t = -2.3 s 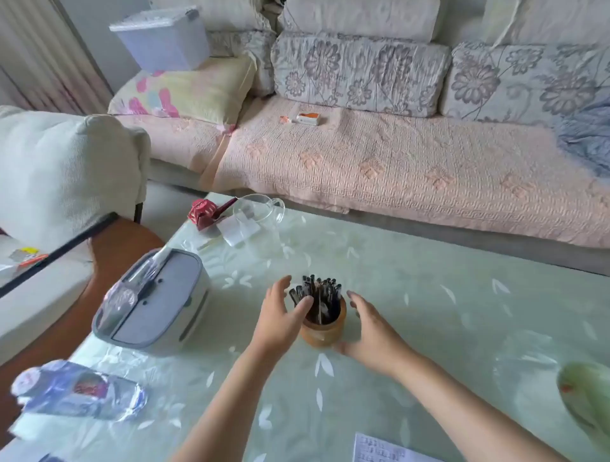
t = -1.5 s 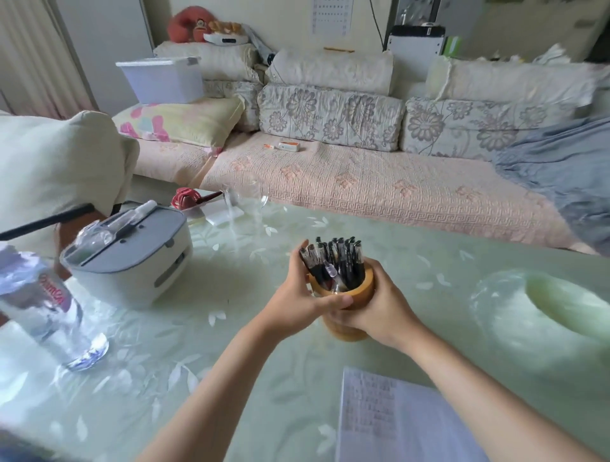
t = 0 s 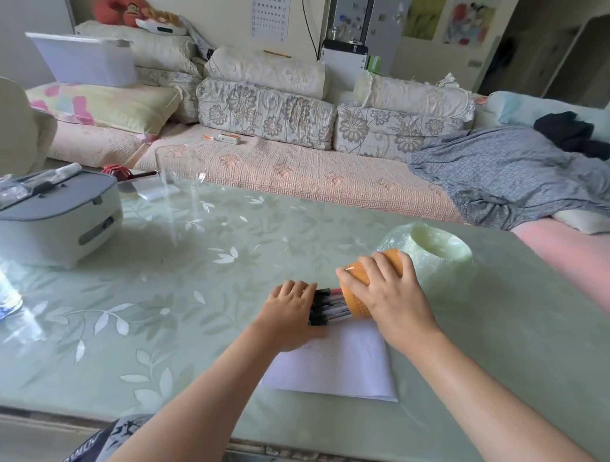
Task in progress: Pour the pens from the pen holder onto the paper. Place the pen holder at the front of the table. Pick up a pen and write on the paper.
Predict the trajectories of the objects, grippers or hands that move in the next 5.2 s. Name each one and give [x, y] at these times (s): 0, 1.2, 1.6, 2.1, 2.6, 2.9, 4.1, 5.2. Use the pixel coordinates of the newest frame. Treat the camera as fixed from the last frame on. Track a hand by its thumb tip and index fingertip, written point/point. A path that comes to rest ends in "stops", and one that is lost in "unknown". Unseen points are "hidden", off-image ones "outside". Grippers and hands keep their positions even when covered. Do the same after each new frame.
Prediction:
bamboo pen holder: [370, 283] [445, 309] [460, 310] [361, 270] [266, 242] [244, 235] [238, 225] [238, 225]
bunch of pens: [327, 306] [340, 322] [334, 319] [323, 328] [323, 328] [323, 328] [323, 328] [311, 301]
left hand: [330, 326]/[317, 276] [352, 318]/[363, 308] [363, 323]/[372, 323] [341, 293]/[339, 256] [269, 239]/[249, 210] [245, 228]/[225, 208] [283, 267]/[278, 246] [300, 320]/[301, 270]
right hand: [387, 307]/[349, 270] [454, 334]/[428, 273] [458, 336]/[449, 271] [345, 305]/[369, 244] [251, 255]/[278, 217] [229, 245]/[252, 212] [293, 284]/[294, 262] [344, 305]/[331, 292]

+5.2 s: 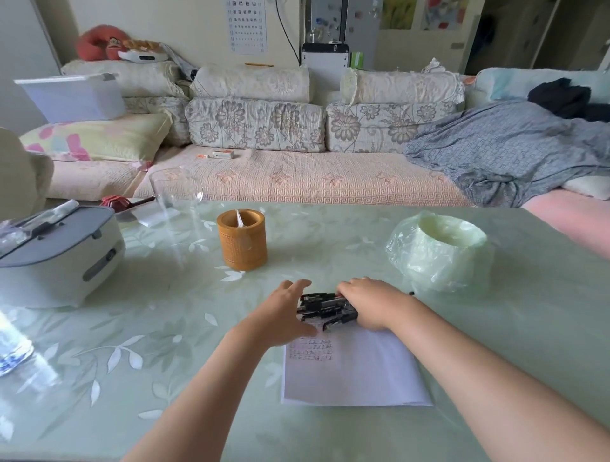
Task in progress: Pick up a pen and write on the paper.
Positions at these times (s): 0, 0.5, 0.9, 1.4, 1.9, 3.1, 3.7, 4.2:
bunch of pens: [326, 309] [267, 313] [233, 325] [238, 322] [235, 326] [209, 331] stops
black capped gel pen: hidden hidden hidden hidden [276, 305] [341, 344] [344, 329] [330, 314]
white paper with handwriting: [353, 364] [353, 364] [353, 364] [353, 364] [353, 364] [355, 364] [357, 350] [356, 349]
left hand: [317, 330]/[311, 278] [274, 324]/[258, 290] [235, 332]/[216, 329] [241, 348]/[226, 298] [260, 350]/[243, 292] [305, 339]/[315, 313] [284, 323]/[290, 303] [294, 305]/[301, 294]
right hand: [360, 309]/[345, 296] [283, 302]/[262, 293] [250, 314]/[225, 301] [294, 307]/[275, 301] [272, 315]/[261, 317] [332, 353]/[329, 321] [337, 335]/[332, 309] [327, 315]/[322, 312]

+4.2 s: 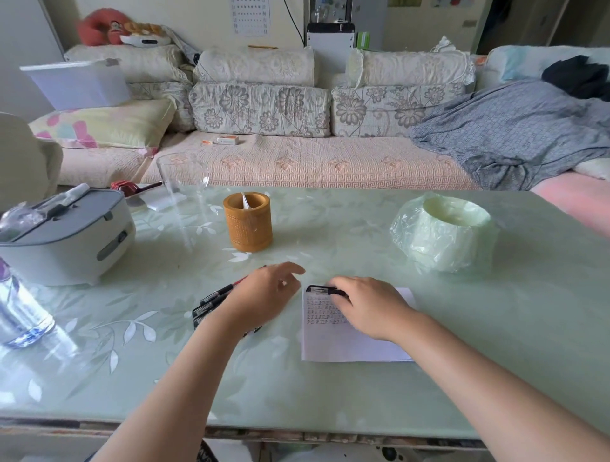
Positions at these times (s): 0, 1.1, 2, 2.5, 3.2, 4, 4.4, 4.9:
black capped gel pen: [334, 291] [331, 287] [350, 303] [361, 302] [356, 292] [351, 312] stops
left hand: [298, 282]/[305, 272] [294, 283]/[295, 283] [296, 298]/[298, 294] [320, 313]/[327, 290] [314, 314]/[319, 292] [315, 317]/[317, 292] stops
right hand: [331, 292]/[326, 290] [332, 282]/[324, 270] [338, 295]/[333, 275] [344, 299]/[334, 283] [330, 302]/[325, 301] [317, 326]/[325, 324] stops

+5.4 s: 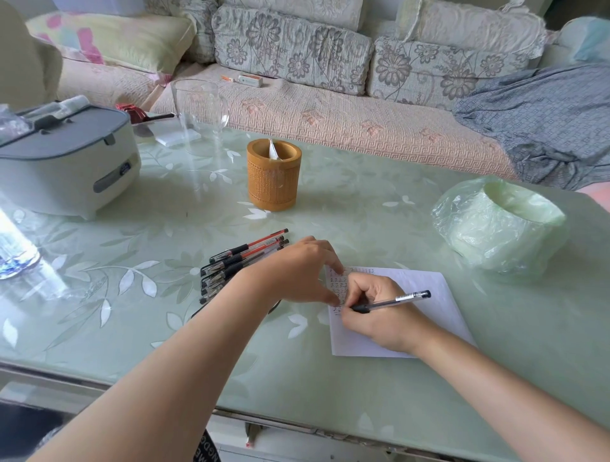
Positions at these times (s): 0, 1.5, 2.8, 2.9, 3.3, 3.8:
black capped gel pen: [390, 302] [382, 278] [376, 275] [372, 281] [390, 284] [386, 286]
left hand: [343, 300]/[345, 270] [322, 285]/[328, 273] [348, 273]/[345, 275] [347, 276]/[342, 280] [369, 288]/[357, 301] [360, 286]/[352, 295]
right hand: [344, 313]/[357, 311] [379, 259]/[353, 239] [355, 277]/[352, 274] [353, 281]/[351, 281] [350, 299]/[383, 297] [341, 293]/[363, 293]

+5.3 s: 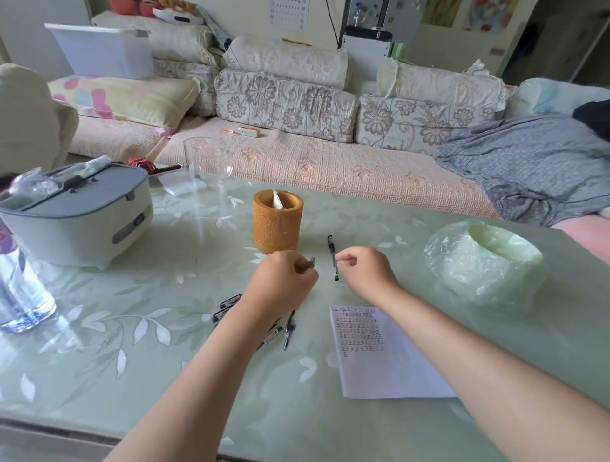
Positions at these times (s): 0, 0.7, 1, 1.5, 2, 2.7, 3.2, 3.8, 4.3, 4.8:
silver click pen: [307, 269] [368, 278] [391, 292] [401, 308] [394, 315] [392, 326] [396, 333] [396, 338] stops
left hand: [309, 269]/[308, 280] [340, 278]/[338, 285] [351, 292]/[347, 306] [357, 332]/[357, 308] [354, 335]/[355, 308] [351, 337]/[356, 311] stops
right hand: [344, 264]/[336, 260] [382, 273]/[379, 278] [409, 260]/[400, 273] [413, 266]/[415, 288] [390, 287]/[359, 312] [357, 343]/[360, 342] [355, 349]/[368, 346] [359, 353]/[371, 349] stops

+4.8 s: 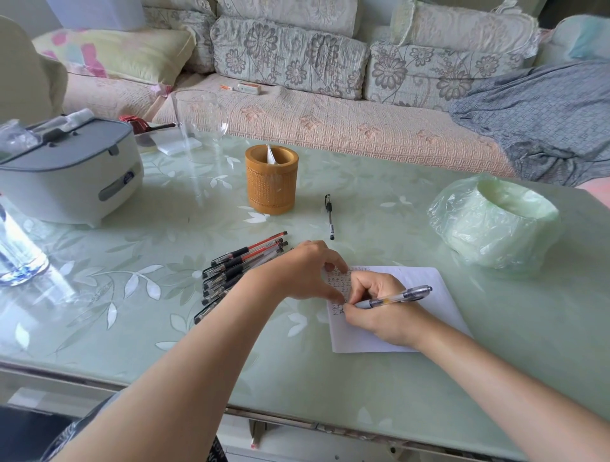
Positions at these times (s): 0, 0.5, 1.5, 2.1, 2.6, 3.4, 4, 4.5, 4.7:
silver click pen: [391, 298] [390, 298] [378, 266] [348, 259] [353, 225] [344, 221] stops
black capped gel pen: hidden hidden hidden hidden [283, 258] [317, 242] [332, 257] [350, 263] [356, 267]
left hand: [344, 299]/[348, 268] [345, 300]/[349, 268] [284, 271]/[285, 260] [271, 293]/[258, 281] [272, 269]/[270, 271] [316, 243]/[314, 243] [309, 261]/[309, 255] [335, 265]/[341, 258] [348, 272]/[354, 266]
right hand: [348, 310]/[362, 308] [351, 313]/[365, 309] [386, 209]/[378, 252] [347, 227]/[341, 246] [351, 231]/[354, 228] [333, 217]/[326, 233] [373, 256]/[369, 256] [359, 261]/[358, 267] [354, 267]/[354, 271]

